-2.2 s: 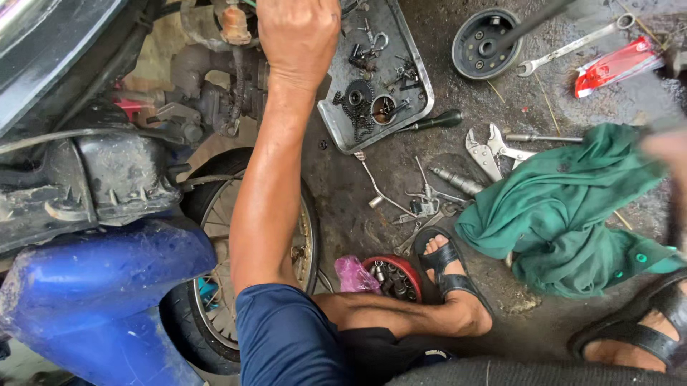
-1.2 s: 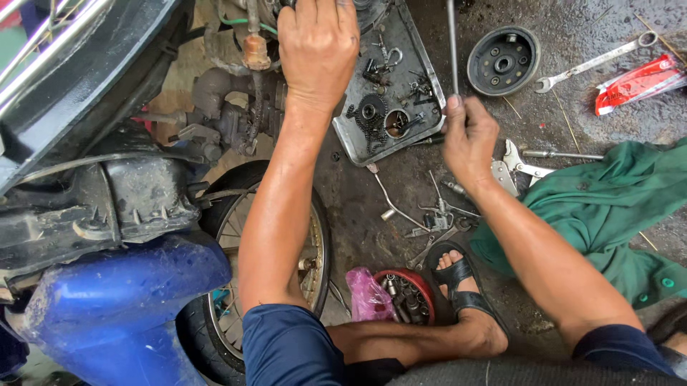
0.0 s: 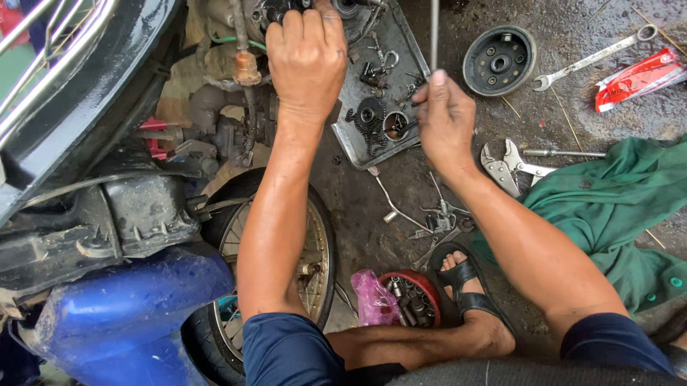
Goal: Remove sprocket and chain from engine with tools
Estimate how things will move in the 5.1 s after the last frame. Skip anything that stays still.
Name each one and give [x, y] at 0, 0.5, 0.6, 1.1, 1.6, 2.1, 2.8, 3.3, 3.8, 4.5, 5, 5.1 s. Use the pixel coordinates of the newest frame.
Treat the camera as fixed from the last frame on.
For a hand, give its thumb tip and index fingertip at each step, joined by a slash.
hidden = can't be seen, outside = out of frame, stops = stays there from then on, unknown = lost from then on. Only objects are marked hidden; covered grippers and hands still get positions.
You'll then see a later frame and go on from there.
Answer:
T-handle socket wrench: [435, 32] [412, 46] [408, 46] [436, 46] [453, 54] [454, 44] [451, 41] [405, 36] [450, 29] [414, 34] [456, 48] [410, 51]
left hand: [322, 9]/[318, 6] [323, 14]/[320, 6] [325, 13]/[321, 9] [323, 9]/[325, 15] [320, 15]/[326, 16] [319, 13]/[321, 21] [320, 18]/[319, 22] [321, 9]/[326, 36] [321, 17]/[318, 14] [314, 16]/[315, 19] [314, 19]/[317, 25] [316, 19]/[323, 27]
right hand: [440, 79]/[417, 101] [410, 97]/[384, 123] [405, 90]/[378, 117] [428, 99]/[406, 116] [441, 110]/[421, 119] [443, 97]/[426, 109] [438, 94]/[416, 111] [414, 80]/[409, 103] [447, 85]/[419, 100] [416, 84]/[399, 108] [443, 105]/[413, 123] [406, 100]/[392, 127]

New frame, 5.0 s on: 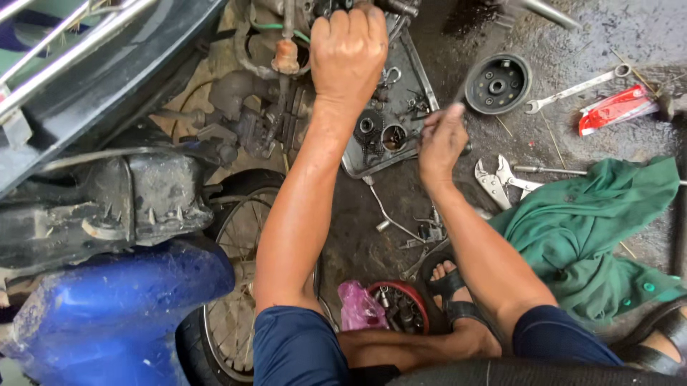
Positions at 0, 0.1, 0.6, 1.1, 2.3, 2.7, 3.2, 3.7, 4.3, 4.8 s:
T-handle socket wrench: [477, 60] [431, 59] [468, 46] [463, 37] [457, 83] [426, 73] [463, 50] [434, 36] [451, 46] [456, 41]
left hand: [363, 12]/[363, 18] [364, 12]/[368, 22] [363, 14]/[361, 16] [366, 14]/[364, 14] [360, 240]/[354, 220] [337, 255]/[332, 249] [348, 262]/[346, 253] [357, 270]/[355, 260] [359, 276]/[356, 268] [367, 279]/[363, 270]
right hand: [461, 111]/[428, 127] [424, 105]/[404, 131] [451, 94]/[421, 112] [452, 84]/[426, 104] [442, 130]/[411, 146] [414, 124]/[400, 140] [448, 98]/[414, 118] [432, 79]/[408, 109] [450, 83]/[424, 110] [460, 84]/[441, 109]

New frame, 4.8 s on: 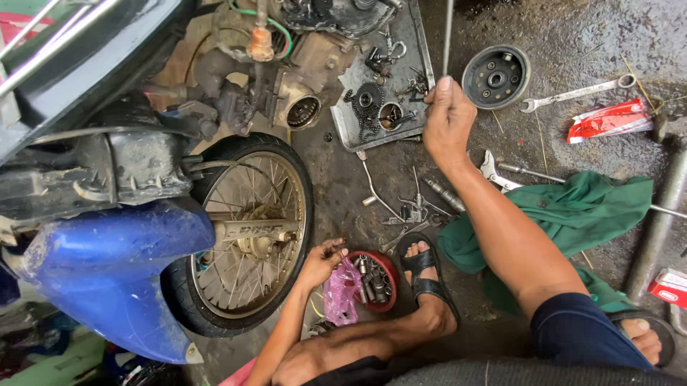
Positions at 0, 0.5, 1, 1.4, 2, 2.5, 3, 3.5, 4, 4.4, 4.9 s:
T-handle socket wrench: [448, 38] [458, 43] [400, 66] [403, 29] [394, 39] [392, 42] [472, 163] [517, 205] stops
green cloth: [569, 220] [569, 220] [569, 220] [569, 220] [569, 220] [569, 220] [569, 220] [507, 240] [531, 264] [519, 259] [546, 263]
left hand: [346, 251]/[346, 241] [347, 256]/[348, 248] [348, 259]/[346, 249] [344, 260]/[345, 251] [344, 260]/[343, 250] [344, 261]/[344, 252] [351, 229]/[348, 225] [413, 95]/[410, 90] [413, 102]/[405, 97] [398, 104]/[397, 99] [370, 177]/[367, 162]
right hand: [446, 84]/[428, 105] [452, 80]/[429, 96] [431, 88]/[435, 91] [447, 44]/[466, 72] [436, 56]/[449, 82] [433, 57]/[451, 82] [518, 172]/[545, 167] [488, 262]/[525, 257] [486, 295]/[494, 281] [491, 270]/[504, 267] [453, 236]/[467, 233]

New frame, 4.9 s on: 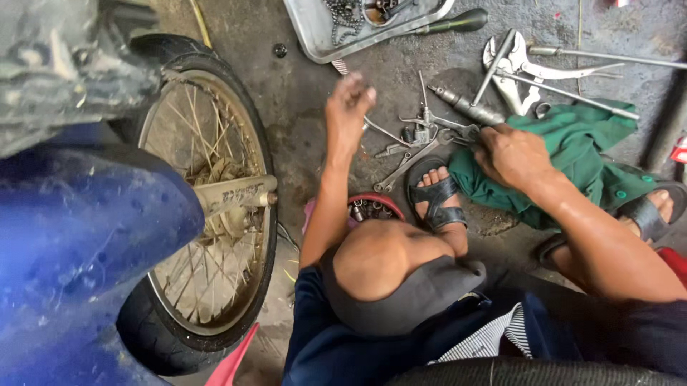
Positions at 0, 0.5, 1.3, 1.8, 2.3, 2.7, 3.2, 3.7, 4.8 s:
dark green-handled screwdriver: [442, 26] [457, 63] [522, 99] outside outside outside outside outside outside
green cloth: [558, 161] [535, 170] stops
small metal screw: hidden hidden [427, 42] outside outside hidden hidden hidden hidden
left hand: [374, 93]/[363, 74] [360, 112]/[359, 104] [425, 46]/[425, 37] outside outside outside outside outside outside
right hand: [477, 151]/[491, 145] [470, 83]/[485, 61] [556, 137]/[562, 132] [643, 18]/[635, 0] outside outside outside outside outside

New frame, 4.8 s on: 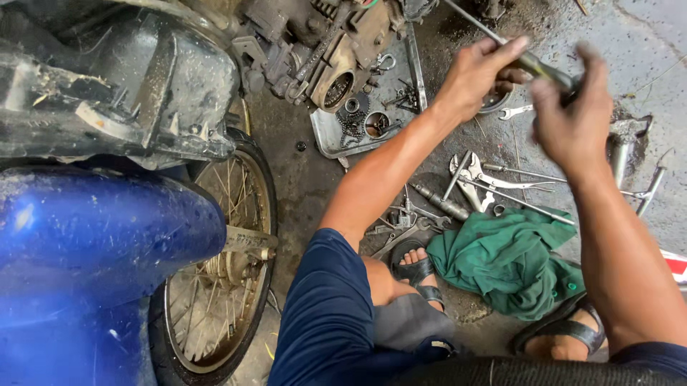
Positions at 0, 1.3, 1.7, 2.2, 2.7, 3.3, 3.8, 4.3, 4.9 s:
dark green-handled screwdriver: [523, 59] [508, 54] [504, 47] [496, 49] [492, 148] [489, 217] stops
left hand: [524, 46]/[525, 50] [510, 35]/[509, 62] [497, 36]/[503, 46] [496, 32]/[501, 48] [430, 94]/[419, 107] [393, 99]/[392, 102] [380, 100]/[382, 94] [391, 107]/[391, 100] [395, 119]/[393, 111]
right hand: [533, 77]/[573, 48] [523, 71]/[542, 89] [516, 66]/[544, 75] [513, 54]/[524, 81] unknown

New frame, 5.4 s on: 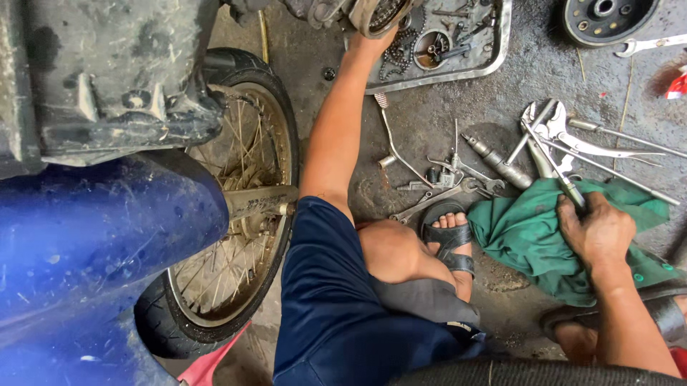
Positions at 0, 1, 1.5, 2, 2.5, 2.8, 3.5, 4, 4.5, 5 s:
dark green-handled screwdriver: [559, 175] [561, 174] [560, 174] [573, 176] [629, 88] [653, 64] outside outside outside outside
small metal screw: hidden hidden hidden [469, 20] outside outside outside hidden hidden hidden
left hand: [399, 20]/[378, 10] [447, 46]/[437, 40] [456, 40]/[462, 29] [479, 28]/[478, 24] outside outside outside outside outside outside
right hand: [562, 198]/[587, 214] [563, 196]/[587, 211] [562, 195]/[586, 211] [571, 193]/[590, 207] [624, 125]/[639, 146] [657, 102]/[655, 136] outside outside outside outside

